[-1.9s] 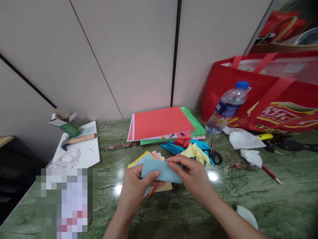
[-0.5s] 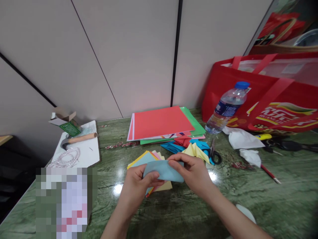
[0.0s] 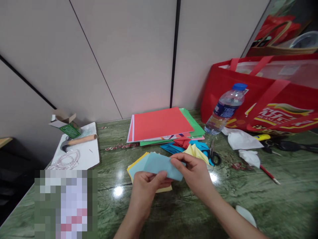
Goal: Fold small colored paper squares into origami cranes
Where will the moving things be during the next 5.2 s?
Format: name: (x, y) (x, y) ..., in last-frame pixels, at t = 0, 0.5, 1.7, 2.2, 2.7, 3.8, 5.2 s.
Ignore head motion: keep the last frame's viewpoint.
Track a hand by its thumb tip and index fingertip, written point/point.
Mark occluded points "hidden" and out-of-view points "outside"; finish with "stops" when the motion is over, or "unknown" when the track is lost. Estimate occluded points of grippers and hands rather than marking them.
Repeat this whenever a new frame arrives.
light blue folded paper square: (163, 166) (163, 166) (162, 182) (163, 175) (163, 173) (157, 167) (157, 167)
left hand: (170, 172)/(170, 176) (166, 171)/(164, 172) (159, 177)/(163, 172) (154, 173)/(158, 169) (153, 173)/(157, 167) (146, 167)/(147, 162) (159, 173)/(155, 171)
right hand: (171, 159)/(169, 163) (171, 159)/(169, 162) (165, 172)/(163, 176) (161, 183)/(163, 155) (159, 185)/(162, 174) (163, 173)/(161, 165) (165, 172)/(165, 158)

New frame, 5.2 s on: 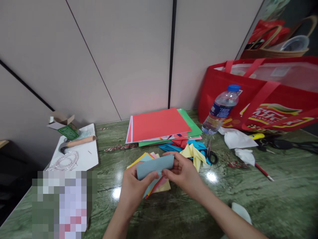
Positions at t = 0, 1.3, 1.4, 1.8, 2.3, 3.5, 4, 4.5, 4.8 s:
light blue folded paper square: (156, 167) (161, 160) (160, 162) (159, 163) (157, 164) (163, 165) stops
left hand: (157, 172)/(154, 171) (137, 160)/(136, 160) (143, 161)/(145, 164) (150, 165)/(150, 162) (154, 168)/(158, 173) (160, 171)/(160, 164) (161, 171)/(162, 163) (160, 170)/(161, 171) (163, 172)/(161, 168)
right hand: (163, 171)/(164, 158) (167, 165)/(167, 152) (166, 166)/(166, 154) (165, 168)/(165, 157) (166, 165)/(165, 151) (162, 168)/(166, 168) (162, 170)/(166, 170) (163, 171)/(165, 163) (164, 171)/(166, 164)

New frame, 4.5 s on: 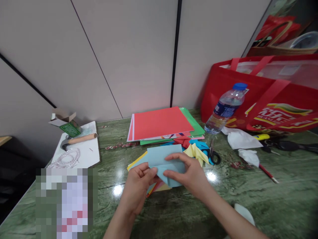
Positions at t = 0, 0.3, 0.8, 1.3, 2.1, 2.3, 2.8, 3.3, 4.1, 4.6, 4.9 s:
light blue folded paper square: (165, 164) (166, 164) (166, 165) (166, 165) (163, 170) (163, 169) (162, 163) (165, 156) (155, 153) (168, 191) (160, 187)
right hand: (165, 170)/(167, 162) (166, 170)/(168, 163) (166, 169)/(168, 165) (166, 169)/(167, 166) (164, 176)/(165, 172) (164, 175)/(166, 173) (165, 170)/(164, 170) (166, 167)/(176, 144) (167, 167)/(173, 142) (175, 158)/(174, 149) (162, 176)/(160, 170)

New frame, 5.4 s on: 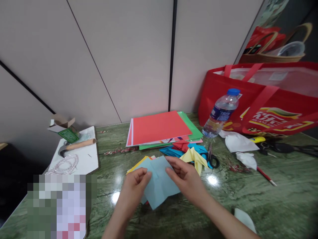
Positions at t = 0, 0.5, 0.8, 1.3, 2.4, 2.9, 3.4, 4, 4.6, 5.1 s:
light blue folded paper square: (159, 182) (157, 189) (157, 189) (158, 193) (160, 197) (161, 198) (160, 196) (166, 201) (165, 200) (158, 199)
left hand: (155, 173)/(153, 183) (155, 172)/(156, 179) (155, 173)/(155, 179) (159, 175)/(158, 176) (162, 182)/(156, 177) (162, 182)/(156, 177) (163, 183)/(156, 176) (165, 189)/(163, 179) (165, 179)/(161, 184) (155, 171)/(152, 180)
right hand: (166, 169)/(161, 160) (165, 178)/(153, 166) (160, 179)/(155, 177) (160, 179)/(165, 175) (164, 184)/(159, 178) (164, 185)/(159, 177) (162, 184)/(161, 175) (161, 174)/(164, 180) (162, 176)/(165, 182) (163, 180)/(166, 187)

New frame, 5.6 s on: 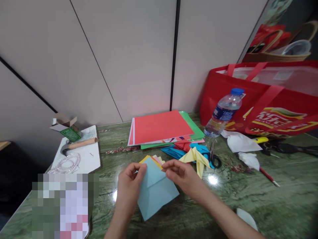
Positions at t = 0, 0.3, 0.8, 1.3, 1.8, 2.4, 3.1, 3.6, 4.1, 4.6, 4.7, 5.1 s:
light blue folded paper square: (156, 191) (161, 178) (163, 163) (164, 158) (168, 158) stops
left hand: (148, 165)/(146, 172) (154, 171)/(151, 164) (160, 180)/(162, 173) (159, 177)/(165, 173) (162, 174)/(162, 164) (157, 173)/(157, 167) (159, 173)/(157, 165) (161, 173)/(159, 168) (162, 175)/(160, 168) stops
right hand: (164, 171)/(165, 172) (168, 168)/(168, 170) (173, 176)/(165, 178) (167, 172)/(172, 174) (169, 169)/(175, 172) (168, 170)/(174, 173) (169, 166)/(174, 172) (168, 166)/(175, 172) (167, 170)/(176, 176) (167, 168)/(176, 172) (168, 167)/(180, 166) (169, 166)/(177, 153)

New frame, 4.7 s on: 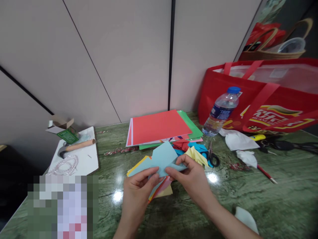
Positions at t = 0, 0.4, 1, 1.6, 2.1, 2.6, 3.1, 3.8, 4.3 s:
light blue folded paper square: (165, 160) (165, 160) (168, 160) (160, 159) (158, 156) (169, 188) (164, 182) (163, 192) (162, 193)
left hand: (161, 175)/(159, 169) (162, 175)/(159, 168) (163, 177)/(162, 171) (157, 174)/(155, 167) (154, 172)/(151, 166) (162, 186)/(155, 162) (160, 174)/(163, 181) (162, 175)/(159, 191) (160, 175)/(158, 189)
right hand: (166, 168)/(178, 167) (167, 167)/(175, 153) (163, 178)/(164, 163) (167, 169)/(166, 167) (177, 156)/(174, 150) (166, 176)/(163, 160) (165, 168)/(166, 169) (166, 176)/(161, 177) (164, 176)/(160, 173)

